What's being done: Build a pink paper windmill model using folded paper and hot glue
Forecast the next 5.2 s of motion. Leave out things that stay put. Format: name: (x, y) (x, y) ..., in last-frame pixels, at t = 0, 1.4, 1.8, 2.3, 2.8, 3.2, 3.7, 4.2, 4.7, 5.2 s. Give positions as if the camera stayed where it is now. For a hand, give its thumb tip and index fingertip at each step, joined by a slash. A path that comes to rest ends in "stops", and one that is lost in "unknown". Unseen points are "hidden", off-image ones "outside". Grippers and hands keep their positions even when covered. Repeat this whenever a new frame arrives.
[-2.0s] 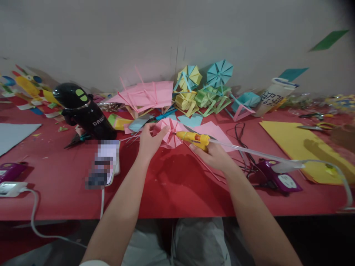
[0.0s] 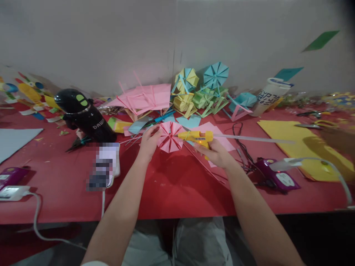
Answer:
left hand: (163, 129)/(162, 125) (166, 129)/(162, 129) (168, 130)/(163, 128) stops
right hand: (194, 144)/(198, 150) (193, 144)/(198, 151) (193, 144)/(194, 149) (194, 144)/(196, 148) (195, 144)/(193, 146) (194, 144)/(195, 148) (195, 145)/(193, 146) (195, 144)/(199, 149) (195, 144)/(198, 149) (195, 143)/(192, 143)

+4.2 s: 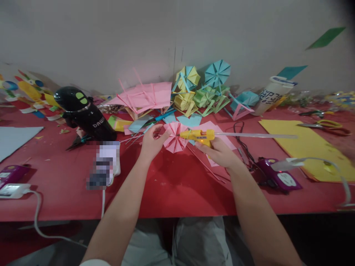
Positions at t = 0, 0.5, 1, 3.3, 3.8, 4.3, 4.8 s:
yellow hot glue gun: (201, 136) (200, 136) (202, 136) (208, 128) (225, 125) (223, 129) (226, 134)
left hand: (170, 131)/(165, 126) (169, 130)/(163, 127) (168, 131)/(161, 130) (165, 126)/(162, 133) (167, 128)/(163, 126) (173, 134)/(162, 127) (172, 134)/(159, 130)
right hand: (196, 143)/(200, 149) (195, 143)/(199, 148) (196, 142)/(193, 142) (201, 134)/(200, 133) (217, 129)/(221, 129) (220, 138)/(228, 135) (180, 149)/(182, 148)

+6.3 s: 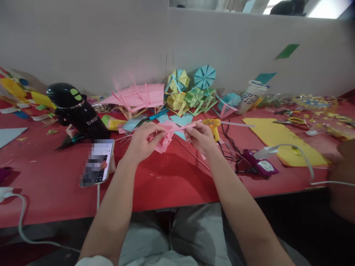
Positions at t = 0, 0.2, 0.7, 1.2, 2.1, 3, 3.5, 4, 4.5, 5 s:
thin pink paper rod: (182, 129) (184, 131) (186, 135) (185, 133) (184, 132) (175, 137) (170, 137) (170, 133) (169, 136) (169, 139)
left hand: (166, 134)/(166, 135) (166, 132)/(162, 124) (162, 131)/(156, 129) (157, 128)/(153, 130) (157, 126)/(153, 130) (152, 128)/(156, 129) (152, 139)/(155, 137) (151, 131)/(151, 140) (150, 135)/(150, 141) (151, 140)/(153, 139)
right hand: (186, 128)/(186, 130) (195, 127)/(197, 128) (200, 128)/(202, 131) (200, 128)/(200, 130) (198, 127)/(199, 130) (186, 137)/(187, 142) (183, 138)/(183, 140) (186, 133)/(186, 137) (183, 136)/(183, 137) (183, 138)/(183, 139)

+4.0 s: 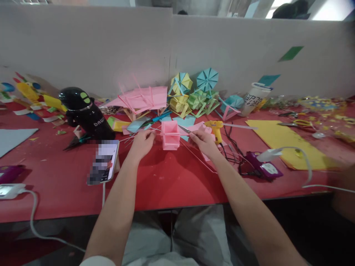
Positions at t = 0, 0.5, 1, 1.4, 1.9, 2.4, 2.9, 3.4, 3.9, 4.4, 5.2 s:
pink folded paper wheel: (170, 136) (168, 138) (168, 142) (166, 143) (165, 143) (169, 140) (170, 140) (169, 141) (170, 145) stops
pink paper stand frame: (138, 99) (138, 99) (138, 99) (138, 99) (138, 99) (138, 99) (138, 99) (138, 99) (138, 99) (137, 100) (155, 94)
thin pink paper rod: (174, 134) (172, 137) (172, 140) (170, 140) (169, 140) (173, 138) (173, 139) (172, 140) (171, 144) stops
left hand: (155, 133)/(154, 141) (154, 136)/(154, 142) (155, 141)/(157, 140) (152, 143)/(155, 141) (154, 144)/(156, 143) (160, 140)/(160, 139) (161, 140)/(161, 140) (159, 140)/(159, 141) (152, 132)/(152, 133) (142, 128)/(140, 125) (144, 113)/(126, 98)
right hand: (189, 134)/(189, 138) (186, 138)/(186, 138) (186, 139)/(186, 140) (184, 140)/(184, 140) (183, 139)/(181, 140) (187, 139)/(185, 137) (187, 140)/(185, 140) (186, 140)/(184, 139) (177, 112)/(176, 111) (155, 94)/(154, 96) (180, 79)/(185, 87)

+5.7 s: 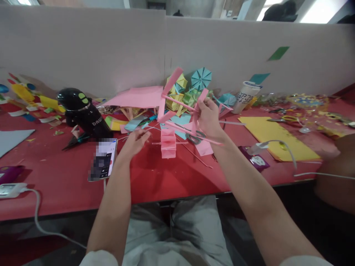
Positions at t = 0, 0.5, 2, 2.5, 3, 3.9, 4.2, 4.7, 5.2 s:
pink folded paper wheel: (168, 143) (170, 141) (154, 125) (160, 127) (163, 127) (170, 134) stops
pink paper stand frame: (184, 112) (195, 130) (185, 136) (175, 137) (176, 141) (174, 145) stops
thin pink paper rod: (169, 143) (172, 142) (160, 124) (167, 123) (171, 124) (178, 134) (176, 135) stops
left hand: (152, 132)/(151, 136) (158, 142)/(157, 146) (143, 128)/(140, 129) (149, 127)/(147, 129) (153, 131)/(149, 131) (160, 132)/(157, 136) (160, 134)/(158, 137) (158, 131)/(157, 134) (157, 130)/(158, 133)
right hand: (198, 95)/(198, 101) (201, 121)/(202, 126) (196, 125)/(198, 126) (186, 129)/(186, 130) (184, 131)/(186, 132) (182, 133)/(182, 128) (187, 126)/(186, 127) (188, 131)/(187, 131) (186, 133)/(186, 133)

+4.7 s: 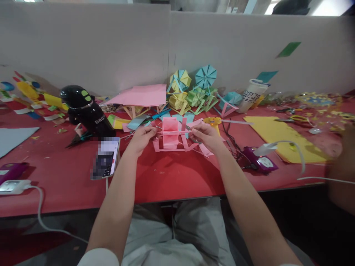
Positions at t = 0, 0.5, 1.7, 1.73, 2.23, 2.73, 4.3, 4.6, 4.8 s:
yellow hot glue gun: (214, 122) (214, 122) (214, 123) (214, 123) (208, 108) (177, 117) (177, 111) (184, 109) (188, 107)
left hand: (161, 129)/(159, 133) (160, 129)/(160, 132) (153, 127)/(153, 126) (152, 126)/(153, 126) (154, 126)/(155, 126) (155, 126)/(156, 128) (155, 125)/(156, 127) (148, 132)/(147, 131) (143, 147)/(146, 141)

